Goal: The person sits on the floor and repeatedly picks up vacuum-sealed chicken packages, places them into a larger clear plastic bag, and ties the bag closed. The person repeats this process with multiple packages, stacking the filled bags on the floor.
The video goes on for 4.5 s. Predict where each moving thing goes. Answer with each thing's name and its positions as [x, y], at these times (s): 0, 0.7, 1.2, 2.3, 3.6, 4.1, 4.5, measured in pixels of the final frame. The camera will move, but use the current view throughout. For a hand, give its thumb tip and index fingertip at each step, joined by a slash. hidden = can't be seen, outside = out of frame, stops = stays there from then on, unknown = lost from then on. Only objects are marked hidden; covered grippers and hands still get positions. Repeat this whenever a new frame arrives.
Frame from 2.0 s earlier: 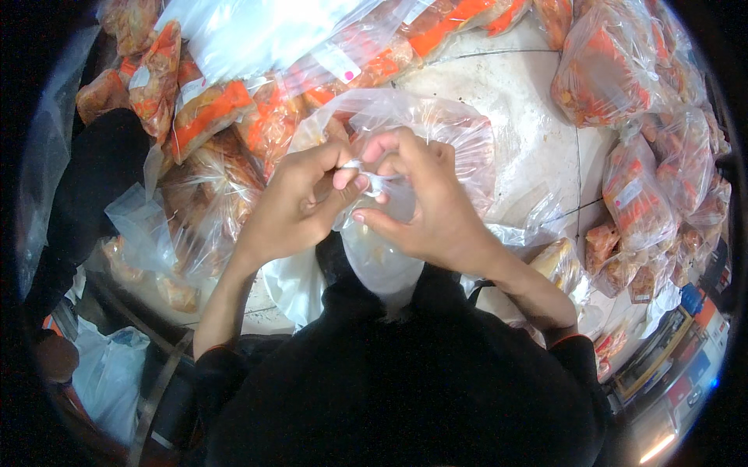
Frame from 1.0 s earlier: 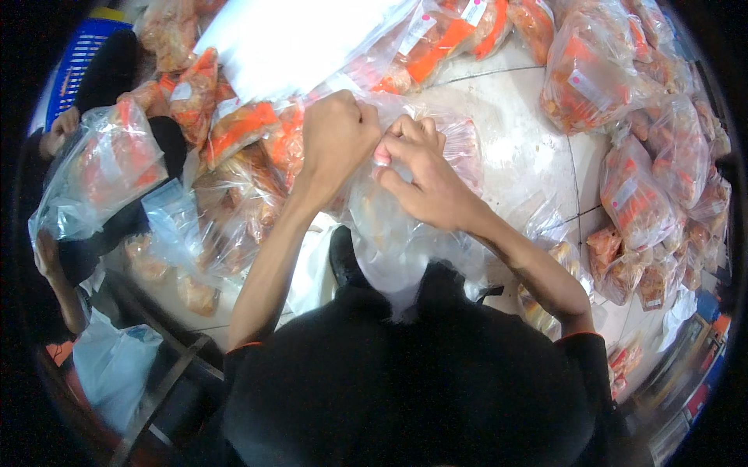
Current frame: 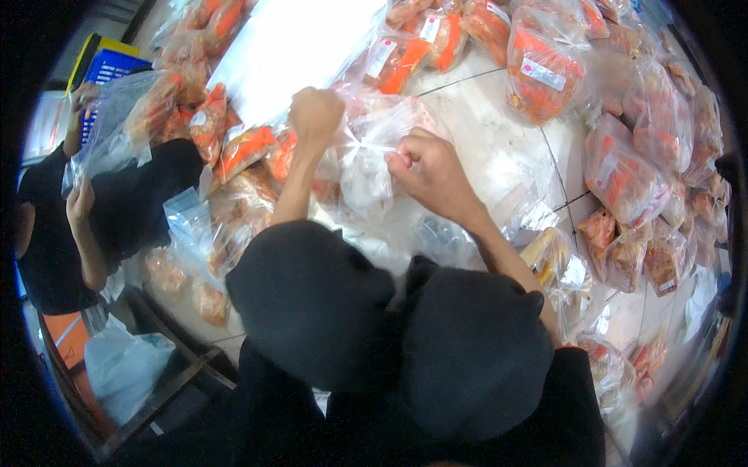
filled clear bag with knotted handles: [386, 146] [381, 152] [373, 160] [385, 155] stops
left hand: [330, 96]/[323, 104] [349, 146]/[357, 137] [361, 145]/[359, 142] [345, 165]/[349, 149] [342, 169]/[345, 164] [344, 162]/[343, 161] [336, 162]/[335, 160]
right hand: [392, 158]/[408, 164] [370, 132]/[368, 132] [351, 141]/[353, 132] [357, 160]/[360, 151] [353, 179]/[349, 155] [358, 166]/[359, 160] [372, 176]/[376, 172]

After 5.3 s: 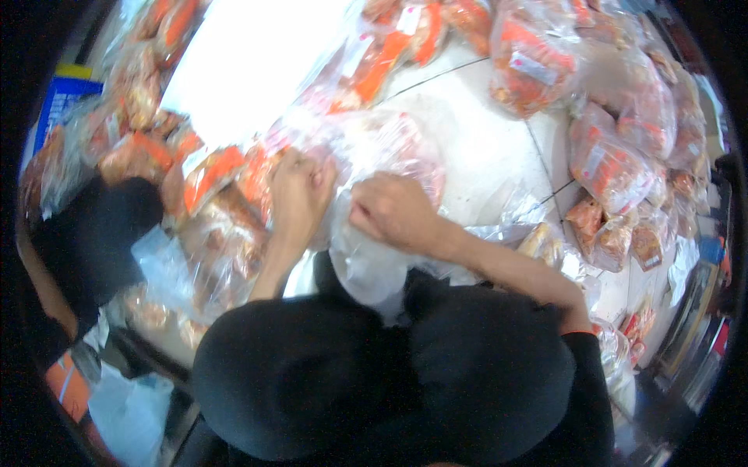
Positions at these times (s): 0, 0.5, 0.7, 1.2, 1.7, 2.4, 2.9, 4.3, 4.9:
filled clear bag with knotted handles: [374, 169] [379, 181] [381, 185] hidden [669, 141] hidden hidden hidden hidden
large clear plastic carrier bag: hidden hidden hidden hidden hidden hidden [260, 48] [186, 55] [117, 59]
left hand: [331, 166]/[314, 181] [357, 211]/[341, 213] [389, 221]/[381, 226] [715, 252]/[728, 245] unknown
right hand: [356, 213]/[369, 206] [374, 251]/[416, 203] [378, 234]/[422, 203] [566, 127]/[593, 91] [643, 117]/[648, 111] [414, 49]/[416, 50] outside outside outside

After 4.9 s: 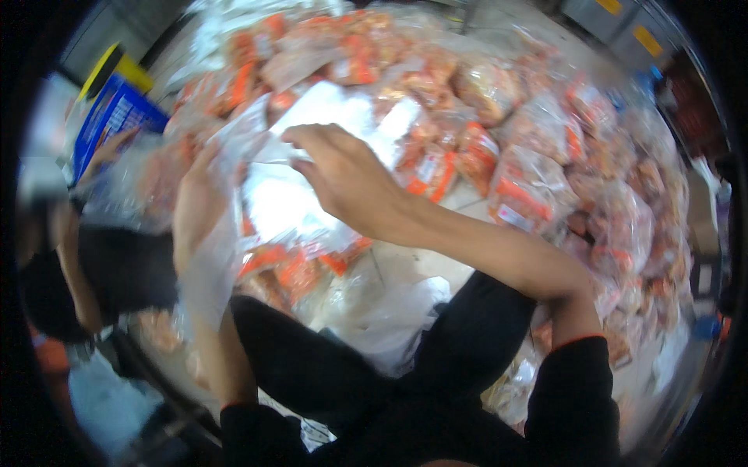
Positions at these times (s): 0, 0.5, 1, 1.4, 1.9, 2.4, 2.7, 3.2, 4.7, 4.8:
large clear plastic carrier bag: [234, 198] [302, 178] [302, 177] [360, 157] [371, 204] [266, 199] [247, 227] [287, 226] [320, 271] [316, 267]
orange-striped chicken package: hidden hidden hidden hidden hidden [431, 81] [435, 98] [502, 181] [384, 249] [382, 251]
left hand: [211, 150]/[227, 139] [227, 146]/[240, 139] [214, 140]/[232, 132] [258, 160]/[260, 170] [327, 187]/[323, 173] [201, 175]/[204, 175] [176, 198]/[165, 197] [210, 217]/[207, 201] [273, 303]/[259, 287] [260, 278]/[241, 262]
right hand: [301, 171]/[291, 147] [289, 142]/[305, 143] [328, 141]/[365, 127] [464, 84]/[479, 92] [324, 150]/[335, 139] [437, 108]/[461, 98] [437, 116]/[445, 119] [535, 184]/[543, 179] [414, 233]/[418, 213] [408, 246]/[412, 227]

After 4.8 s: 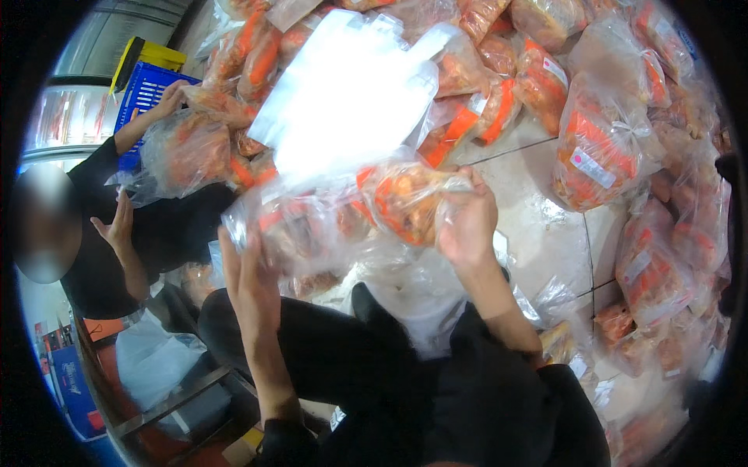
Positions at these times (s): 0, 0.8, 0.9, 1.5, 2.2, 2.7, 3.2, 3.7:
large clear plastic carrier bag: [316, 222] [395, 250] [348, 246] [372, 261] [401, 252] [375, 252] [391, 256] [386, 255]
orange-striped chicken package: [407, 201] [414, 190] [414, 191] [406, 250] [406, 240] [393, 242] stops
orange-striped chicken package: [462, 68] [462, 68] [462, 68] [462, 68] [457, 76] [479, 135] [497, 175] [502, 188]
left hand: [249, 238]/[237, 220] [374, 295]/[381, 308] [299, 280]/[313, 284] [288, 257]/[295, 252] [310, 251]/[325, 252] [292, 247]/[307, 256] [302, 248]/[315, 256] [308, 247]/[321, 253]
right hand: [444, 194]/[450, 169] [458, 186]/[460, 156] [458, 189]/[463, 164] [447, 233]/[445, 224] [430, 60]/[445, 57] [494, 111]/[501, 108] [500, 111]/[533, 85] [508, 142]/[532, 140]

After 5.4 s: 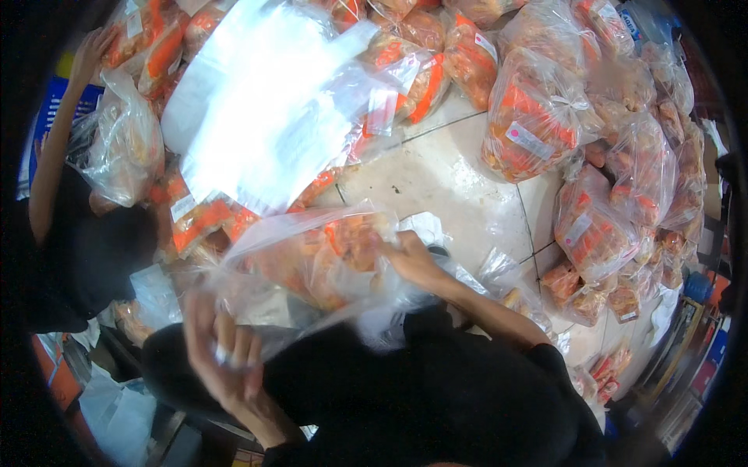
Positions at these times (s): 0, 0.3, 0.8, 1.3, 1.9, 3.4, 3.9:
large clear plastic carrier bag: [310, 269] [356, 247] [372, 213] [376, 206] [326, 232] [363, 217] [344, 228]
orange-striped chicken package: [356, 239] [414, 209] [411, 168] [411, 166] [350, 199] [396, 175] [377, 179]
orange-striped chicken package: [306, 263] [365, 246] [373, 207] [377, 202] [325, 220] [389, 217] [366, 223]
orange-striped chicken package: [471, 58] [471, 58] [471, 58] [467, 61] [494, 175] [350, 253] [345, 250]
orange-striped chicken package: [415, 82] [415, 82] [415, 82] [415, 82] [415, 82] [413, 86] [438, 116]
left hand: [190, 310]/[206, 311] [175, 328]/[202, 355] [241, 268]/[267, 301] [238, 259]/[261, 295] [264, 259]/[285, 294] [241, 259]/[264, 299] [237, 256]/[256, 296]
right hand: [368, 241]/[379, 259] [446, 208]/[445, 212] [452, 26]/[455, 16] [455, 32]/[460, 25] [579, 62]/[592, 41] [425, 80]/[430, 72] [478, 134]/[489, 124]

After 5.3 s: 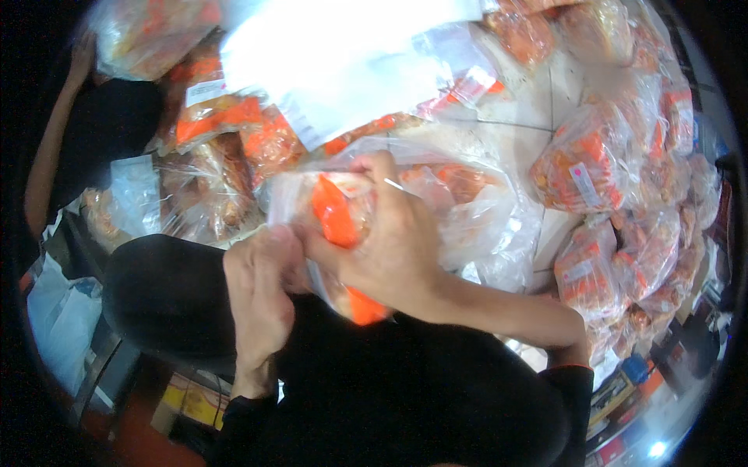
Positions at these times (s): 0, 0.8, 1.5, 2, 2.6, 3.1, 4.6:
large clear plastic carrier bag: [450, 210] [436, 231] [480, 213] [481, 192] [447, 184] [442, 199] [443, 193]
orange-striped chicken package: [345, 239] [338, 230] [401, 218] [395, 169] [355, 181] [375, 196] [356, 194]
left hand: [279, 222]/[296, 261] [318, 243]/[272, 223] [333, 166]/[320, 206] [422, 167]/[347, 137] [375, 180]/[328, 163] [398, 227]/[349, 171] [406, 247]/[383, 281]
right hand: [309, 233]/[354, 172] [531, 233]/[518, 250] [564, 227]/[556, 249] [530, 201]/[540, 225] [418, 211]/[449, 227] [493, 195]/[498, 214] [355, 225]/[375, 186]

